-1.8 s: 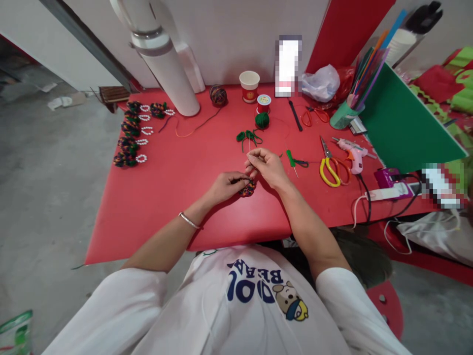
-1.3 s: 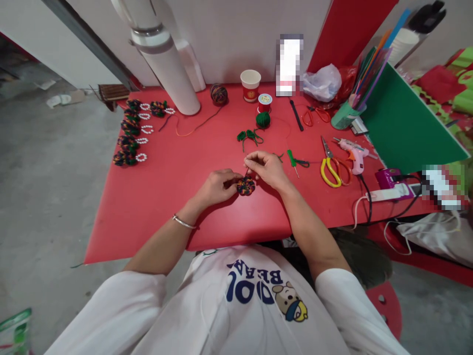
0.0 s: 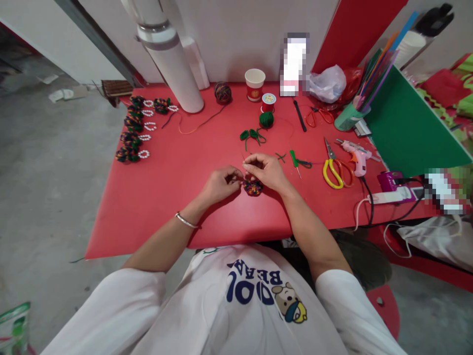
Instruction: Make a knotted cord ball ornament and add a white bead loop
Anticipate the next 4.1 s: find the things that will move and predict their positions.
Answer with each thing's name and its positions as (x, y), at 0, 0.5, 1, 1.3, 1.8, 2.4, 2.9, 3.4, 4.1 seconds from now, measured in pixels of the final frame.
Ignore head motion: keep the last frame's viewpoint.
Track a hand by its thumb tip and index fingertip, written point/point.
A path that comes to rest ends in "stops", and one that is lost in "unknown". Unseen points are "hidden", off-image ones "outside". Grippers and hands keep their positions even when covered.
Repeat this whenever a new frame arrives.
multicolored knotted yarn ball: (253, 184) (248, 185) (246, 181) (245, 178) (243, 176) (241, 175) stops
thin pink needle: (243, 161) (239, 161) (246, 156) (247, 152) (263, 145) (265, 150) stops
left hand: (241, 182)/(242, 180) (250, 180)/(249, 180) (246, 174)/(245, 178) (243, 171)/(241, 174) (242, 172)/(238, 174) (238, 171)/(240, 170) (238, 170)/(241, 171) (236, 171)/(239, 174) (234, 172)/(236, 175)
right hand: (242, 165)/(244, 165) (239, 169)/(240, 169) (241, 165)/(244, 167) (241, 168)/(245, 170) (258, 156)/(261, 161) (244, 170)/(234, 166) (249, 167)/(248, 170) (248, 162)/(249, 163) (258, 156)/(260, 162)

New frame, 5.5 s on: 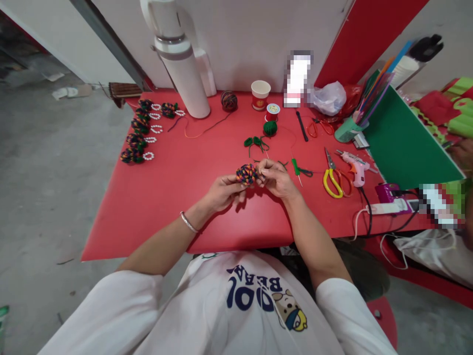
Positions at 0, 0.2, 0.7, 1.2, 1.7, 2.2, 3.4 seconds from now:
multicolored knotted yarn ball: (247, 175) (246, 173) (244, 174) (248, 185) (242, 182) (244, 182) (249, 169)
left hand: (249, 186)/(249, 186) (245, 181)/(244, 182) (242, 175)/(245, 174) (242, 178)/(248, 179) (245, 178)/(238, 182) (243, 177)/(239, 180) (240, 181)/(244, 184)
right hand: (260, 168)/(262, 173) (258, 168)/(260, 172) (241, 183)/(243, 187) (245, 171)/(247, 175) (246, 179)/(243, 178) (250, 177)/(251, 181) (277, 262)/(271, 264)

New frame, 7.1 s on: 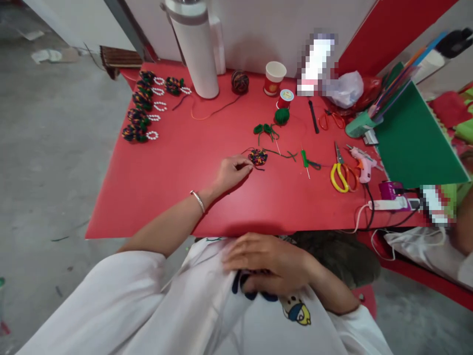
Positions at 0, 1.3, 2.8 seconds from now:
right hand: (246, 297)/(222, 273) (294, 257)/(291, 263) (288, 297)/(265, 283)

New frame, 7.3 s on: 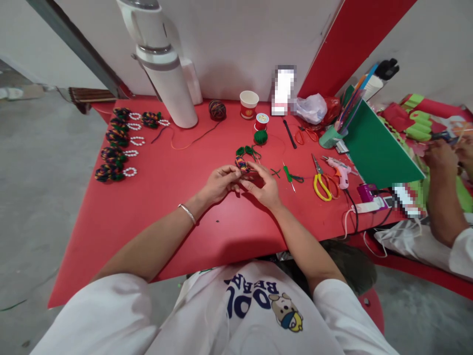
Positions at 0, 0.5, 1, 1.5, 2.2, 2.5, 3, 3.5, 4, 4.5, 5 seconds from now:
multicolored knotted yarn ball: (242, 167) (249, 175) (251, 174) (256, 172) (249, 174) (249, 177) stops
right hand: (241, 181)/(246, 162) (243, 182)/(246, 164) (243, 183)/(249, 161) (255, 173)/(256, 166) (255, 168)/(251, 174) (254, 171)/(250, 171) (258, 168)/(251, 172) (255, 171)/(251, 172) (255, 174)/(253, 169) stops

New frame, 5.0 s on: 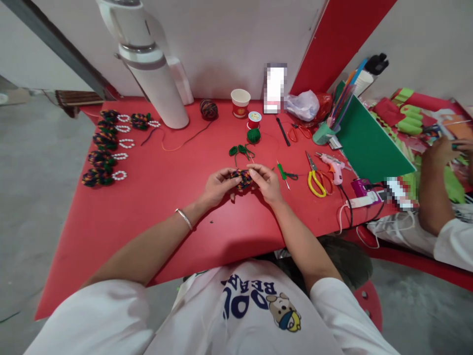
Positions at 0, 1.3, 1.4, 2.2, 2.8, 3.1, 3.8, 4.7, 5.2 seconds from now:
yellow-handled scissors: (314, 177) (279, 212) (266, 211) (259, 212) (260, 213) (260, 213) (261, 212) (263, 215) (265, 215)
left hand: (243, 179)/(240, 175) (241, 185)/(244, 181) (241, 188)/(245, 182) (240, 190)/(245, 185) (242, 190)/(248, 186) stops
right hand: (250, 170)/(247, 166) (271, 214)/(283, 189) (258, 216)/(268, 192) (251, 215)/(261, 194) (253, 216)/(261, 197) (252, 216)/(261, 198) (253, 216)/(264, 197) (253, 217)/(262, 200) (255, 218)/(263, 203)

